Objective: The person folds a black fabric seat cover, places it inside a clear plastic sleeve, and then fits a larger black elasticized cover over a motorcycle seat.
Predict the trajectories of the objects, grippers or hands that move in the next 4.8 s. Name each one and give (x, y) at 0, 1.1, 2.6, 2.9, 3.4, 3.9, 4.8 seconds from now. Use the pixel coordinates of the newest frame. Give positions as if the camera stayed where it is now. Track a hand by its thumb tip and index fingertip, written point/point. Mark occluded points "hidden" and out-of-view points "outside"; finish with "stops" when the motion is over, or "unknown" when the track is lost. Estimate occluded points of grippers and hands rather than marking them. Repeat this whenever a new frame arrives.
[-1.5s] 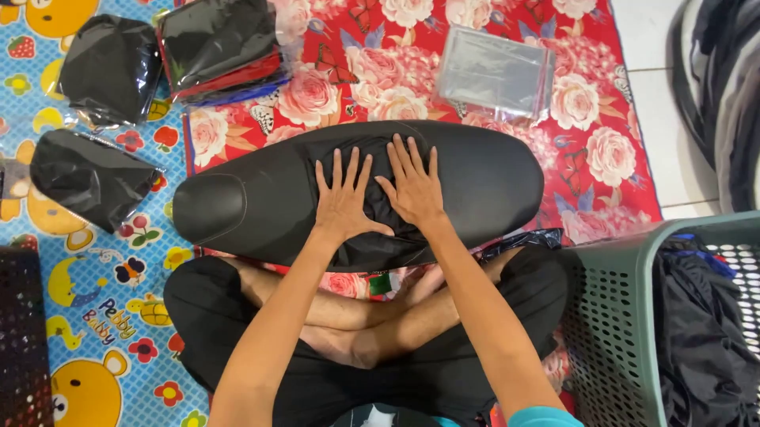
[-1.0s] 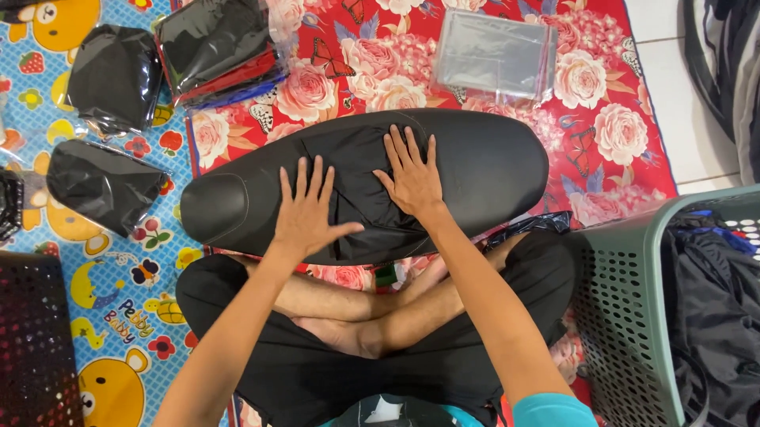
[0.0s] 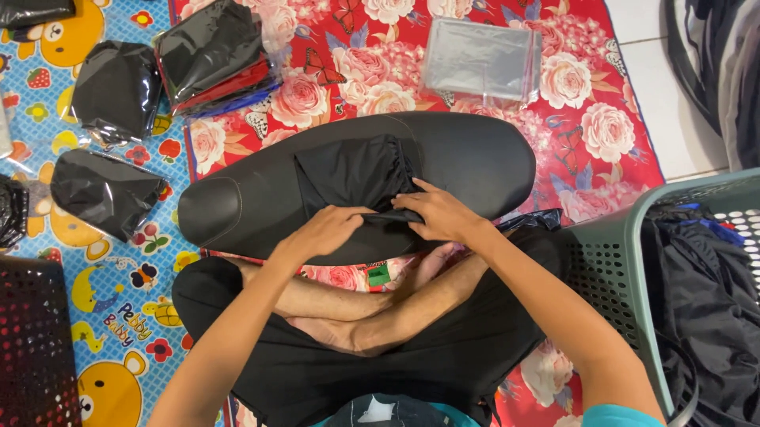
left hand: (358, 219)/(375, 220) (312, 162)/(310, 181) (389, 179)/(371, 140) (379, 171)/(355, 139) (328, 167)/(311, 145) (347, 152)/(331, 124) (329, 159)/(318, 137)
right hand: (410, 223)/(393, 205) (388, 139)/(405, 140) (409, 134)/(414, 134) (375, 155)/(374, 133) (376, 160)/(377, 136) (378, 160)/(378, 136) (389, 144)/(388, 136)

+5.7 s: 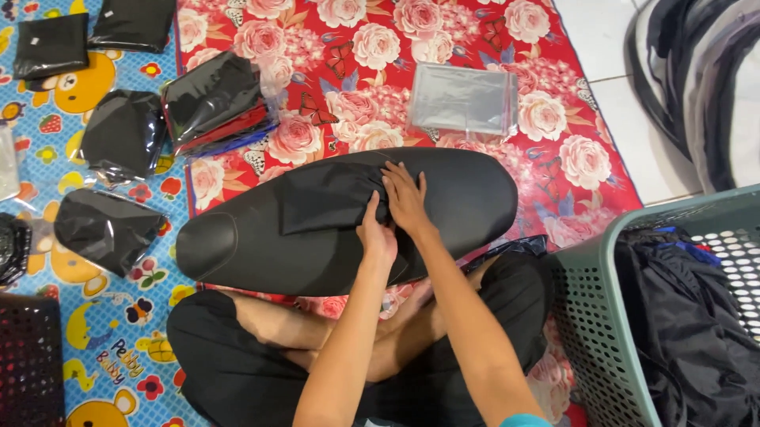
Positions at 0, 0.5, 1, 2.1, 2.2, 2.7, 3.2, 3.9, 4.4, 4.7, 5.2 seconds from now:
black fabric seat cover: (335, 197) (347, 215) (348, 252) (518, 154) (558, 158) (549, 160) (544, 158) (535, 165) (499, 213) (481, 254) (492, 261)
clear plastic sleeve: hidden hidden hidden hidden hidden hidden (455, 99) (363, 193) (337, 223) (335, 220) (330, 211)
left hand: (377, 184)/(368, 201) (364, 255)/(356, 238) (284, 231)/(283, 232) (395, 138)/(389, 129) (418, 136)/(415, 128) (447, 152)/(432, 108) (432, 124)/(433, 121) (375, 223)/(380, 217) (390, 296)/(379, 233) (368, 279)/(374, 268) (359, 263)/(354, 246)
right hand: (386, 177)/(381, 171) (388, 229)/(387, 218) (405, 270)/(394, 258) (539, 200)/(550, 196) (561, 210)/(574, 210) (559, 209)/(565, 206) (556, 205)/(564, 203) (552, 206)/(557, 203) (521, 262)/(534, 245) (516, 307)/(527, 287) (524, 312)/(532, 293)

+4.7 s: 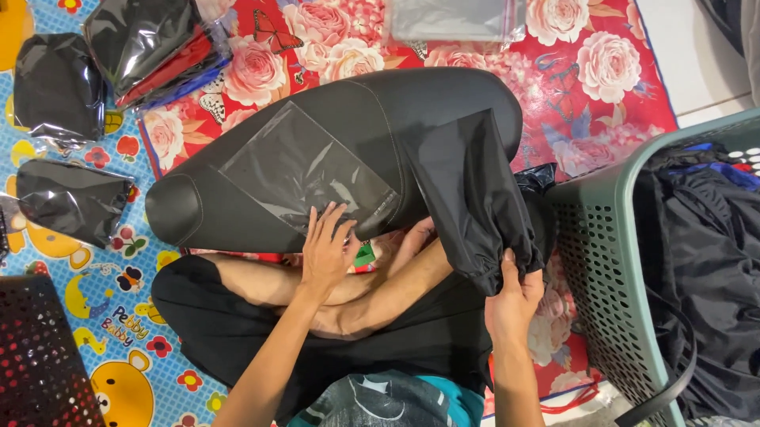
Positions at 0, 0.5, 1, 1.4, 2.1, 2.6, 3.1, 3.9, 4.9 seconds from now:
black fabric seat cover: (473, 199) (486, 206) (424, 257) (403, 280) (401, 255) (404, 245) (395, 240) (411, 285) (454, 282)
clear plastic sleeve: (306, 172) (297, 163) (296, 161) (305, 160) (301, 159) (297, 161) (297, 147) (317, 159) (317, 158)
left hand: (350, 234)/(355, 222) (337, 219)/(329, 201) (333, 212)/(343, 200) (344, 208)/(353, 201) (332, 219)/(340, 213) (333, 230)/(340, 221) (320, 213)/(325, 206) (337, 283)/(358, 233) (349, 234)/(348, 205)
right hand: (510, 257)/(525, 234) (519, 261)/(530, 240) (478, 286)/(474, 267) (466, 292)/(456, 283) (451, 269)/(449, 249) (455, 262)/(447, 245) (446, 263)/(440, 246) (491, 299)/(483, 280) (514, 313)/(509, 295)

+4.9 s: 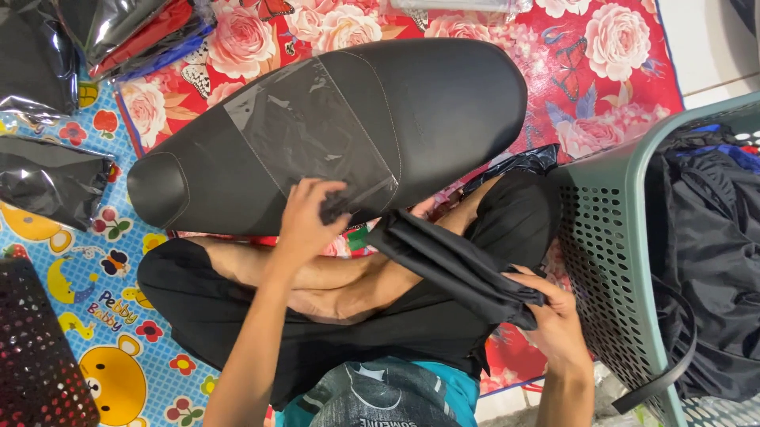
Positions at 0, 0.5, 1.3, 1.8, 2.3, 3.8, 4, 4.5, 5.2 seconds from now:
black fabric seat cover: (454, 267) (463, 260) (412, 252) (397, 237) (382, 236) (384, 222) (382, 221) (379, 220) (374, 226)
clear plastic sleeve: (311, 136) (307, 125) (300, 121) (293, 120) (291, 122) (270, 140) (274, 142) (267, 156) (271, 164)
left hand: (345, 217)/(344, 187) (344, 198)/(345, 195) (326, 184)/(329, 174) (327, 183)/(335, 179) (325, 185)/(333, 177) (322, 196)/(344, 159) (312, 194)/(332, 157) (315, 206)/(327, 168) (360, 209)/(379, 198)
right hand: (513, 298)/(509, 279) (518, 296)/(514, 275) (471, 283)/(449, 260) (456, 261)/(439, 254) (444, 255)/(424, 245) (434, 249)/(426, 225) (433, 246)/(425, 224) (426, 246)/(416, 225) (421, 247)/(411, 228)

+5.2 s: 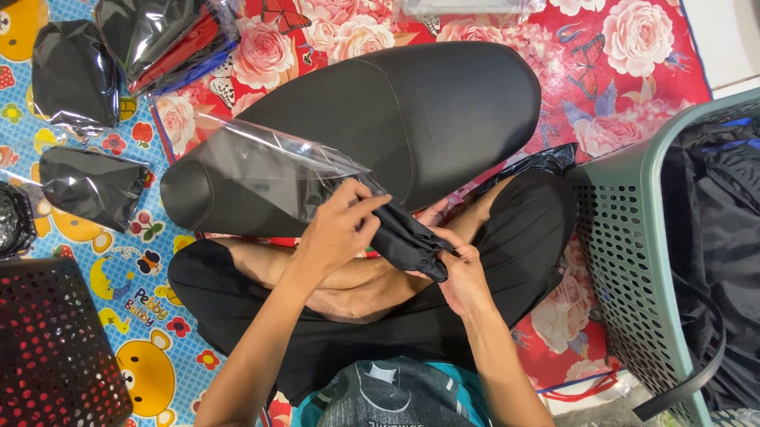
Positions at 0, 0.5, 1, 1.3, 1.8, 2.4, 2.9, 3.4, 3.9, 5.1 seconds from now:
black fabric seat cover: (386, 228) (388, 218) (382, 215) (387, 214) (390, 206) (401, 201) (403, 202) (400, 200) (398, 198) (378, 187)
clear plastic sleeve: (285, 168) (300, 149) (304, 145) (323, 135) (327, 136) (355, 132) (333, 131) (344, 133) (344, 132) (336, 142)
left hand: (370, 211)/(388, 200) (346, 197)/(356, 164) (357, 171)/(369, 164) (372, 195)/(387, 191) (398, 199)/(414, 181) (365, 199)/(373, 180) (361, 197)/(360, 177) (341, 212)/(360, 190) (355, 211)/(364, 205) (387, 202)/(387, 194)
right hand: (433, 249)/(422, 230) (441, 249)/(429, 226) (436, 246)/(425, 228) (442, 249)/(431, 227) (438, 246)/(429, 222) (442, 244)/(439, 216) (442, 241)/(443, 219) (443, 240)/(449, 219) (441, 241)/(445, 220) (419, 229)/(425, 204)

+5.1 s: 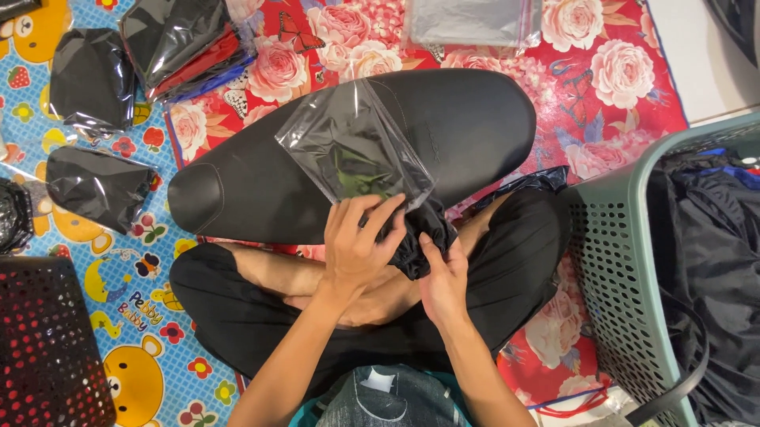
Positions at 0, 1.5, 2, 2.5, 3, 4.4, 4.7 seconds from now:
black fabric seat cover: (386, 196) (412, 172) (420, 172) (429, 178) (423, 173) (400, 163) (414, 162)
clear plastic sleeve: (354, 148) (401, 142) (420, 138) (423, 149) (417, 153) (392, 155) (412, 153)
left hand: (397, 207)/(399, 199) (453, 206)/(461, 205) (459, 213)/(466, 215) (426, 227)/(430, 227) (401, 236)/(407, 241) (473, 208)/(480, 210) (492, 234)/(498, 232)
right hand: (423, 237)/(430, 213) (438, 236)/(443, 207) (442, 242)/(448, 214) (453, 223)/(451, 210) (448, 216)/(446, 206) (421, 211)/(422, 208) (431, 223)/(436, 215)

